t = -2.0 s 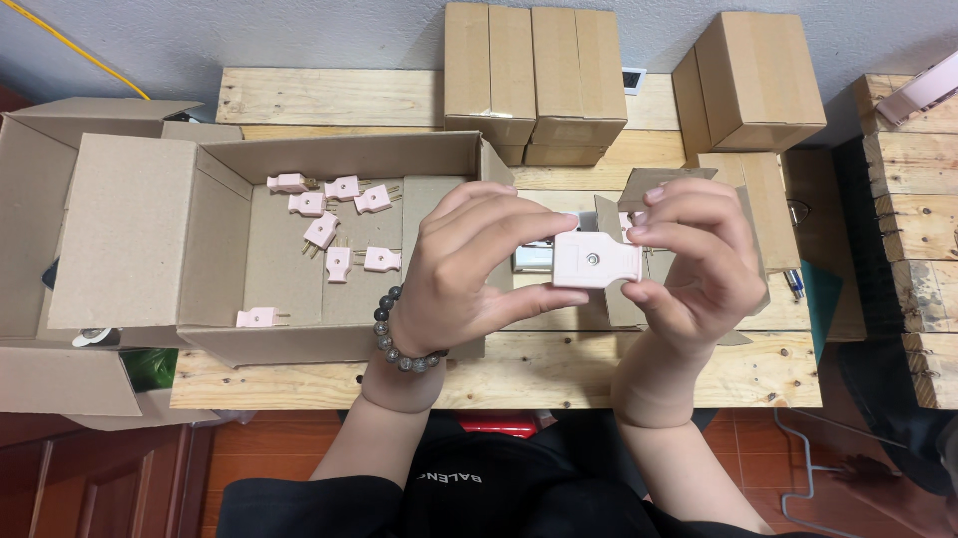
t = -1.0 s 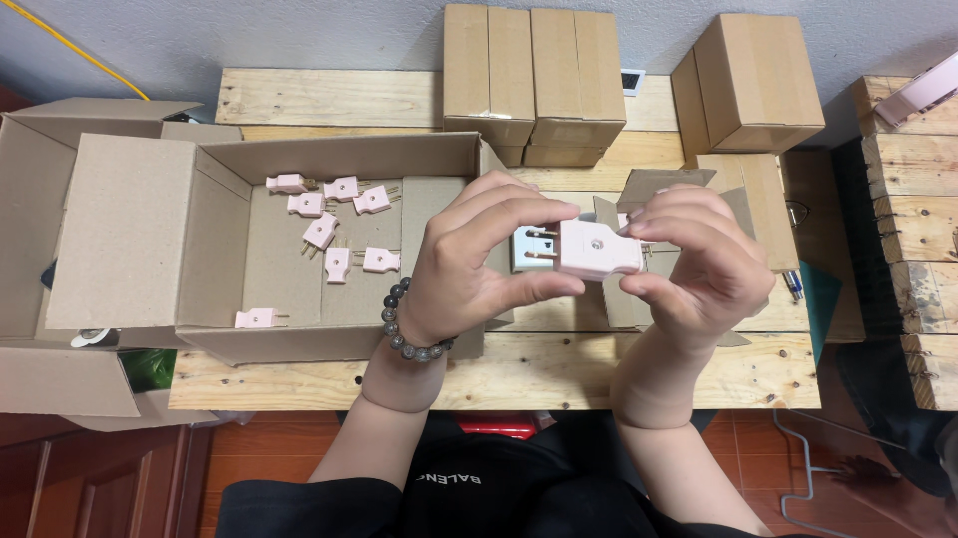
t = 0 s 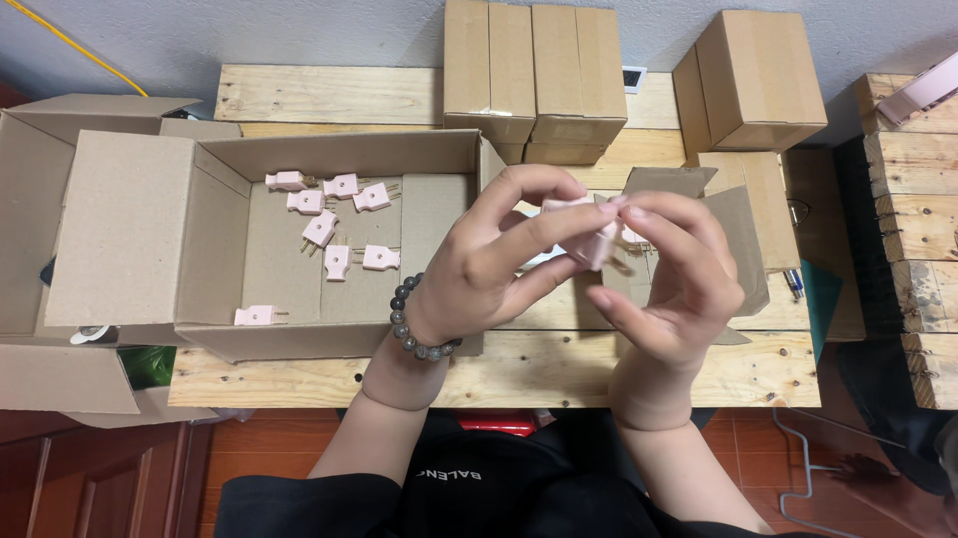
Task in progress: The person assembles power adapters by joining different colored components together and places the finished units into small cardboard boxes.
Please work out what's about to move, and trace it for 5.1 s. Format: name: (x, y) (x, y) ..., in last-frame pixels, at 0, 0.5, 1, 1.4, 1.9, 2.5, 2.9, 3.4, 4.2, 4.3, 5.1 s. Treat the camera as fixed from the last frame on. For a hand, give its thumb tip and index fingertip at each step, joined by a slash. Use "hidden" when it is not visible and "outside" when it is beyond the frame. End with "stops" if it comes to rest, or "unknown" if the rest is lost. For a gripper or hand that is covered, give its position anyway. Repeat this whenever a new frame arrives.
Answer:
pink plug adapter: (588, 236) (587, 242) (599, 248) (551, 276) (568, 239) (560, 234) (554, 230) (548, 226) hidden hidden (549, 352)
left hand: (579, 250)/(595, 210) (578, 282)/(575, 218) (559, 256)/(579, 247) (534, 292)/(544, 259) (560, 240)/(546, 238) (567, 215)/(580, 224) (572, 225)/(578, 210) (531, 221)/(553, 232) (539, 223)/(547, 230) (542, 220)/(547, 228) (546, 378)/(569, 328)
right hand: (597, 275)/(623, 213) (599, 270)/(618, 216) (603, 259)/(626, 236) (559, 289)/(574, 232) (498, 318)/(512, 278) (505, 319)/(535, 271) (507, 322)/(537, 271) (506, 319)/(538, 259) (504, 315)/(539, 264) (503, 317)/(539, 265) (553, 364)/(567, 329)

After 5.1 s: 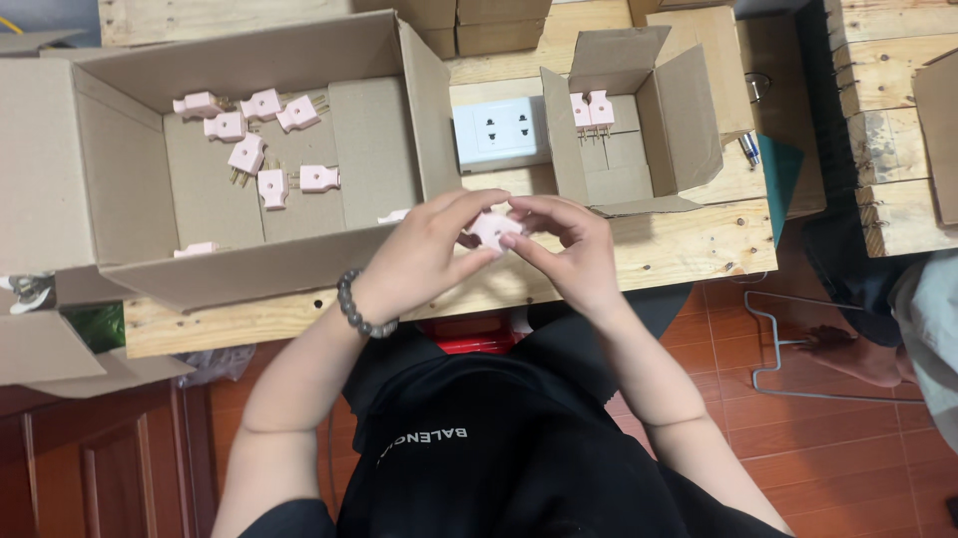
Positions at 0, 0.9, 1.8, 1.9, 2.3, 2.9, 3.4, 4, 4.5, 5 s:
pink plug adapter: (494, 230) (639, 93) (624, 100) stops
pink plug adapter: (225, 127) (225, 127) (225, 127) (225, 127) (225, 127) hidden hidden (263, 160) (413, 223) (528, 154)
left hand: (492, 255)/(508, 198) (503, 285)/(510, 278) (502, 283)/(508, 278) (503, 282)/(508, 277) (499, 286)/(505, 282) (257, 108)/(258, 93) (255, 160)/(256, 144) (266, 178)/(267, 151) (388, 235)/(405, 189) (486, 199)/(489, 125)
right hand: (500, 243)/(510, 203) (632, 110)/(639, 109) (635, 114)/(625, 122) (628, 114)/(619, 122) (575, 145)/(579, 127) (461, 304)/(459, 267) (462, 297)/(461, 267) (462, 299)/(462, 270) (468, 286)/(484, 227) (546, 208)/(579, 120)

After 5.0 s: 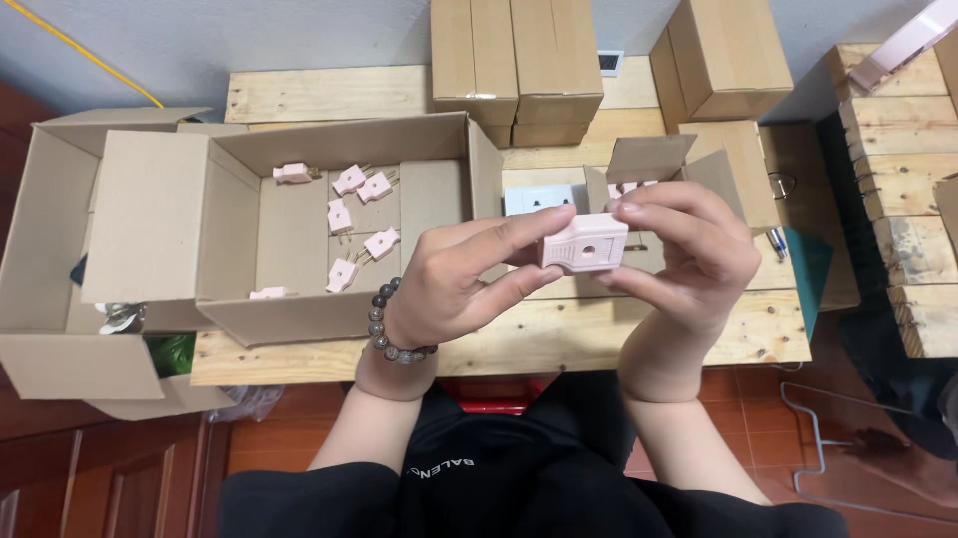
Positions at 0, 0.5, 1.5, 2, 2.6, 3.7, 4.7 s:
pink plug adapter: (584, 245) (583, 211) (570, 208) (539, 180) (559, 209) (567, 198) (548, 189)
left hand: (546, 276)/(556, 222) (554, 225)/(561, 175) (560, 228)/(566, 175) (551, 211)/(551, 161) (555, 250)/(542, 181) (551, 215)/(548, 169) (556, 216)/(558, 171)
right hand: (593, 286)/(622, 221) (605, 249)/(623, 205) (589, 238)/(609, 190) (564, 218)/(586, 161) (571, 235)/(583, 199) (581, 219)/(599, 182) (567, 216)/(587, 160)

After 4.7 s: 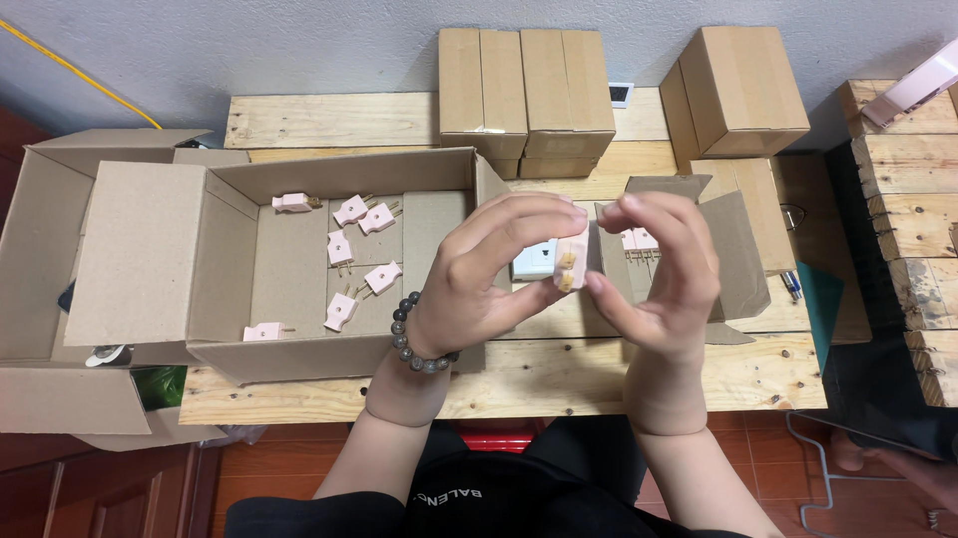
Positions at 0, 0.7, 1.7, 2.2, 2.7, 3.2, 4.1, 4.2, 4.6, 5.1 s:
pink plug adapter: (570, 257) (588, 263) (571, 239) (572, 235) hidden hidden (569, 223) (579, 223) hidden hidden
left hand: (576, 282)/(581, 233) (566, 281)/(585, 233) (568, 271)/(563, 212) (573, 256)/(565, 222) (548, 210)/(550, 222) (550, 215)/(553, 226) (555, 217)/(575, 221) (567, 222)/(585, 227) (568, 227)/(579, 221) (570, 231)/(571, 223)
right hand: (585, 272)/(608, 214) (574, 286)/(613, 246) (555, 414)/(573, 311) (531, 423)/(545, 421) (531, 303)/(533, 283) (536, 300)/(542, 279) (536, 307)/(540, 294) (535, 309)/(539, 294) stops

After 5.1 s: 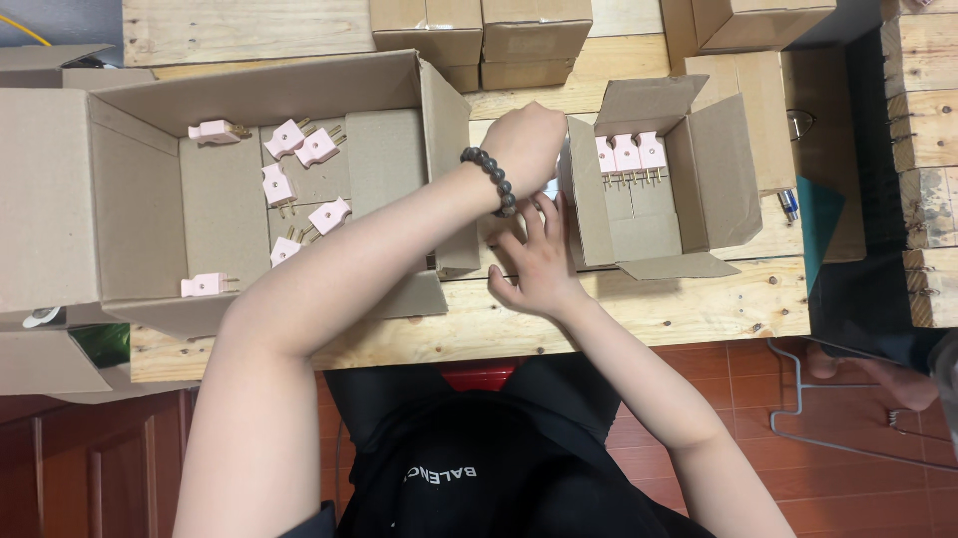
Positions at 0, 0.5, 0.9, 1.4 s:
left hand: (538, 168)/(538, 159) (541, 169)/(543, 159) (539, 146)/(550, 148) (529, 153)/(542, 144)
right hand: (494, 266)/(495, 244) (502, 250)/(515, 218) (503, 254)/(517, 229) (506, 260)/(522, 248)

